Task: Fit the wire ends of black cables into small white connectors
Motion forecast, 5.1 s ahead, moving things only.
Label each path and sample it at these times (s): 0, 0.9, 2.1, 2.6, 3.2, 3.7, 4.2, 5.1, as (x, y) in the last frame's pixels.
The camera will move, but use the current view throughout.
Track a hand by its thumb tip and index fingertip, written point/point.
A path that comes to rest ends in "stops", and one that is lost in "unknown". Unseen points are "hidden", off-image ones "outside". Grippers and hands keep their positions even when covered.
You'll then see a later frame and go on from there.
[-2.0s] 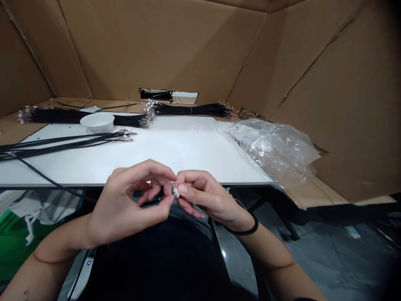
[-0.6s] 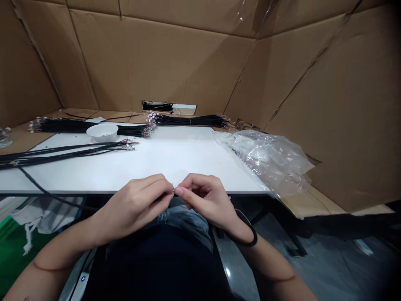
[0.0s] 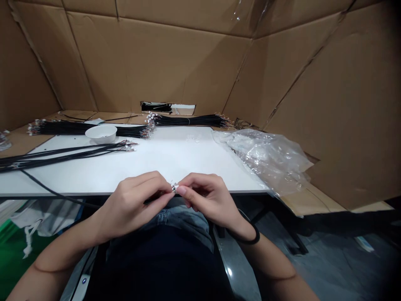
black cable with exposed wire ends: (63, 196) (69, 186) (66, 187) (66, 190) (66, 190) (65, 190) (64, 192) (67, 189)
left hand: (168, 193)/(171, 195) (169, 187)/(170, 193) (168, 186)/(171, 192) (170, 185)/(172, 188) (166, 183)/(173, 187) (171, 189)/(171, 196) (170, 188)/(166, 196) (170, 196)/(164, 204)
right hand: (173, 189)/(175, 196) (178, 192)/(176, 191) (179, 194)/(176, 191) (178, 196)/(175, 190) (178, 196)/(172, 186) (178, 195)/(174, 187) (176, 194)/(177, 186) (176, 190)/(174, 192)

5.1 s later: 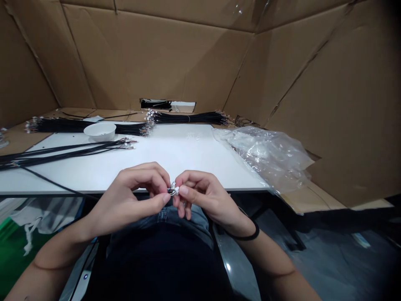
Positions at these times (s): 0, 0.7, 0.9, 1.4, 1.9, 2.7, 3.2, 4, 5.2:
small white connector: (177, 191) (174, 193) (174, 194) (176, 195) (178, 189) (177, 190) (176, 186) stops
black cable with exposed wire ends: (64, 187) (64, 187) (63, 187) (65, 183) (63, 184) (69, 180) (70, 180) (70, 181) (72, 181)
left hand: (170, 194)/(163, 203) (167, 197)/(161, 205) (167, 196)/(160, 204) (166, 199)/(165, 206) (166, 183)/(168, 186) (166, 196)/(171, 205) (166, 190)/(172, 194) (162, 181)/(170, 183) (166, 192)/(174, 190)
right hand: (176, 188)/(174, 191) (174, 190)/(172, 194) (175, 190)/(172, 192) (173, 198)/(176, 195) (178, 187)/(179, 187) (176, 191)/(177, 187) (175, 189)/(178, 185) (179, 181)/(181, 179) (178, 182)/(179, 182)

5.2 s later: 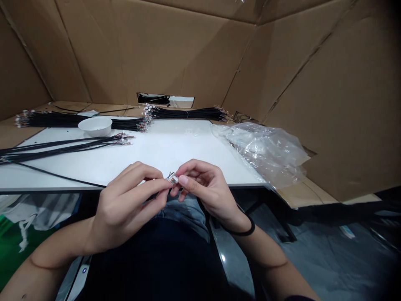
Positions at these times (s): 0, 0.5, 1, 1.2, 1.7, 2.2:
small white connector: (175, 179) (177, 180) (174, 186) stops
left hand: (163, 188)/(172, 186) (163, 187)/(169, 187) (164, 191)/(168, 199) (164, 190)/(165, 200) (164, 188)/(165, 199) (162, 187)/(168, 192)
right hand: (176, 178)/(177, 178) (177, 179)/(177, 179) (173, 187)/(175, 184) (172, 190)/(174, 184) (169, 193)/(173, 187) (170, 192)/(169, 185)

